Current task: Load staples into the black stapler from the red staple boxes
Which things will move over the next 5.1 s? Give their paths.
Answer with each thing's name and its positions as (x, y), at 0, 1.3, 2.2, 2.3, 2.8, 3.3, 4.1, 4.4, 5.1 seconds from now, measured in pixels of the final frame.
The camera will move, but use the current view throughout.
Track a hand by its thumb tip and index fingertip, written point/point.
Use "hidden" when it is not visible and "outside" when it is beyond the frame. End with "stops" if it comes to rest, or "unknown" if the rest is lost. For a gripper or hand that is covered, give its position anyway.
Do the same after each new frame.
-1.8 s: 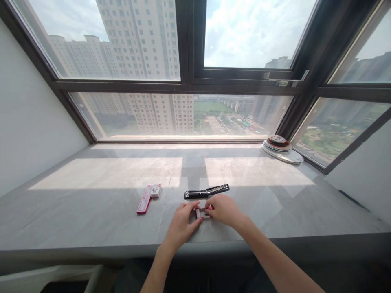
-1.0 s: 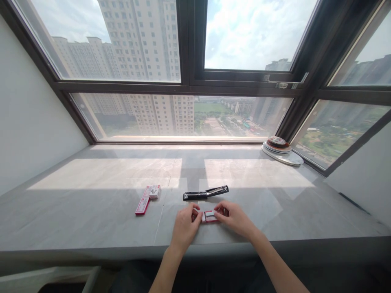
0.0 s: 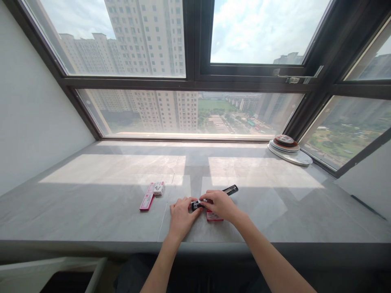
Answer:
black stapler: (213, 199) (210, 201) (229, 199) (230, 203) (214, 209) stops
red staple box: (214, 216) (214, 216) (209, 208) (199, 212) (210, 218) stops
red staple box: (147, 202) (147, 202) (147, 202) (147, 202) (147, 202) (166, 212) (208, 215) stops
red staple box: (151, 189) (151, 189) (151, 189) (151, 189) (151, 189) (151, 189) (151, 189) (151, 190) (193, 211)
left hand: (200, 208)/(198, 203) (201, 208)/(200, 203) (203, 223)/(221, 213) (196, 220)/(207, 201) (195, 210)/(193, 192) (168, 222)/(166, 204) (197, 207)/(198, 191) (151, 192)/(154, 185) (194, 220)/(193, 203)
right hand: (203, 202)/(200, 202) (219, 193)/(219, 189) (228, 194)/(226, 194) (231, 198)/(226, 197) (218, 203)/(217, 198) (218, 205)/(217, 199) (219, 205)/(216, 202) stops

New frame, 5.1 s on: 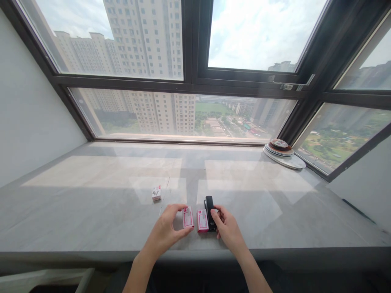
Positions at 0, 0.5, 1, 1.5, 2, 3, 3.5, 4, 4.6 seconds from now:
black stapler: (210, 213) (211, 213) (211, 213) (232, 208) (281, 202) stops
red staple box: (203, 231) (203, 231) (204, 229) (227, 223) (277, 214) (271, 211) stops
red staple box: (203, 220) (203, 220) (205, 227) (228, 221) (278, 211) (273, 208) stops
red staple box: (188, 217) (203, 217) (203, 216) (226, 212) (276, 205) stops
small white printed box: (156, 193) (156, 193) (195, 198) (220, 196) (268, 192) stops
left hand: (189, 226)/(188, 209) (177, 200)/(175, 191) (194, 196)/(195, 194) (224, 202)/(220, 197) (275, 193)/(266, 191) (194, 214)/(194, 198) (195, 215)/(194, 198) (195, 259)/(199, 208) (195, 253)/(198, 206)
right hand: (214, 210)/(212, 209) (216, 215)/(217, 206) (206, 231)/(207, 216) (229, 226)/(227, 215) (279, 217)/(274, 211) (208, 216)/(209, 200) (207, 218)/(209, 200) (211, 256)/(207, 206) (212, 258)/(206, 211)

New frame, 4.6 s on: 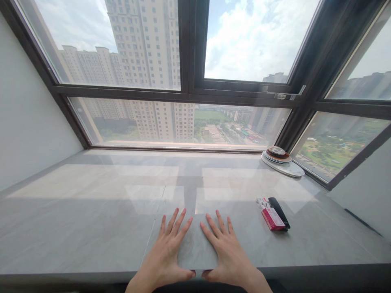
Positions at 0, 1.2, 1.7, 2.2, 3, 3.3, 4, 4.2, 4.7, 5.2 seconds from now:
black stapler: (280, 213) (280, 213) (280, 213) (280, 213) (198, 210) (204, 212) (215, 217) (214, 218) (222, 225) (195, 220)
red staple box: (271, 225) (271, 225) (271, 225) (238, 225) (189, 226) (181, 225) (178, 219) (178, 219) (182, 221) (196, 240)
red staple box: (272, 221) (272, 221) (272, 221) (238, 222) (189, 223) (181, 222) (162, 205) stops
red staple box: (275, 217) (275, 217) (275, 217) (241, 216) (189, 215) (181, 215) (152, 214) (150, 225) stops
small white printed box: (263, 203) (263, 203) (263, 203) (263, 203) (191, 200) (183, 202) (185, 199) stops
right hand: (208, 281)/(202, 224) (205, 277)/(209, 219) (206, 277)/(205, 222) (249, 219)/(256, 197) (202, 206)/(201, 209) (205, 207)/(204, 214) (215, 213)/(213, 216) (215, 213)/(213, 215) (222, 220)/(223, 213) (189, 221)/(193, 216)

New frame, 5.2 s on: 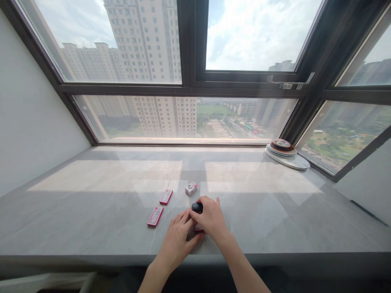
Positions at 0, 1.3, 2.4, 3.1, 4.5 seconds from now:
black stapler: (197, 209) (212, 207) (212, 212) (212, 212) (199, 209)
left hand: (200, 235)/(202, 216) (194, 231)/(195, 221) (194, 232)/(197, 217) (190, 223)/(189, 231) (198, 222)/(196, 222)
right hand: (193, 211)/(196, 207) (208, 211)/(207, 211) (188, 213)/(186, 214) (216, 221)/(218, 230) (194, 208)/(199, 203)

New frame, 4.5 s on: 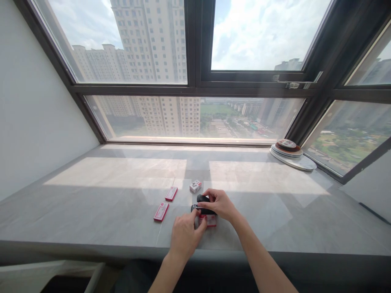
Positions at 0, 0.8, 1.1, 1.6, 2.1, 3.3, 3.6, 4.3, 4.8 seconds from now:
black stapler: (204, 204) (206, 204) (217, 212) (217, 210) (173, 210) (161, 202) stops
red staple box: (209, 221) (170, 212) (177, 206) (198, 206) hidden (150, 209) stops
red staple box: (171, 194) (171, 194) (177, 193) (192, 190) (162, 196) (149, 193) stops
small white printed box: (195, 186) (195, 186) (195, 186) (198, 193) (168, 199) (155, 193) stops
left hand: (203, 217)/(201, 218) (174, 209)/(170, 210) (181, 204)/(178, 187) (199, 204)/(201, 192) (167, 211)/(170, 200) (204, 213)/(203, 197) (205, 213)/(203, 198) (208, 220)/(204, 199) (207, 220)/(204, 200)
right hand: (200, 204)/(204, 200) (206, 203)/(210, 202) (212, 205)/(215, 208) (219, 205)/(215, 205) (175, 206)/(171, 198) (217, 217)/(222, 201) unknown

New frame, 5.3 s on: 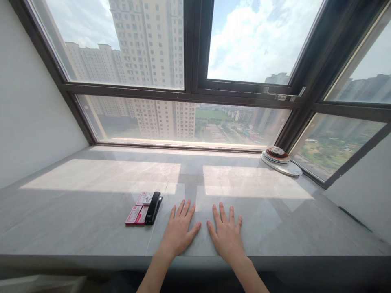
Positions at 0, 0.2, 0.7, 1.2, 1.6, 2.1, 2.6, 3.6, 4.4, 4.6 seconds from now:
black stapler: (153, 208) (153, 208) (153, 208) (153, 208) (153, 208) (153, 208) (153, 208) (153, 208) (193, 212) (196, 204)

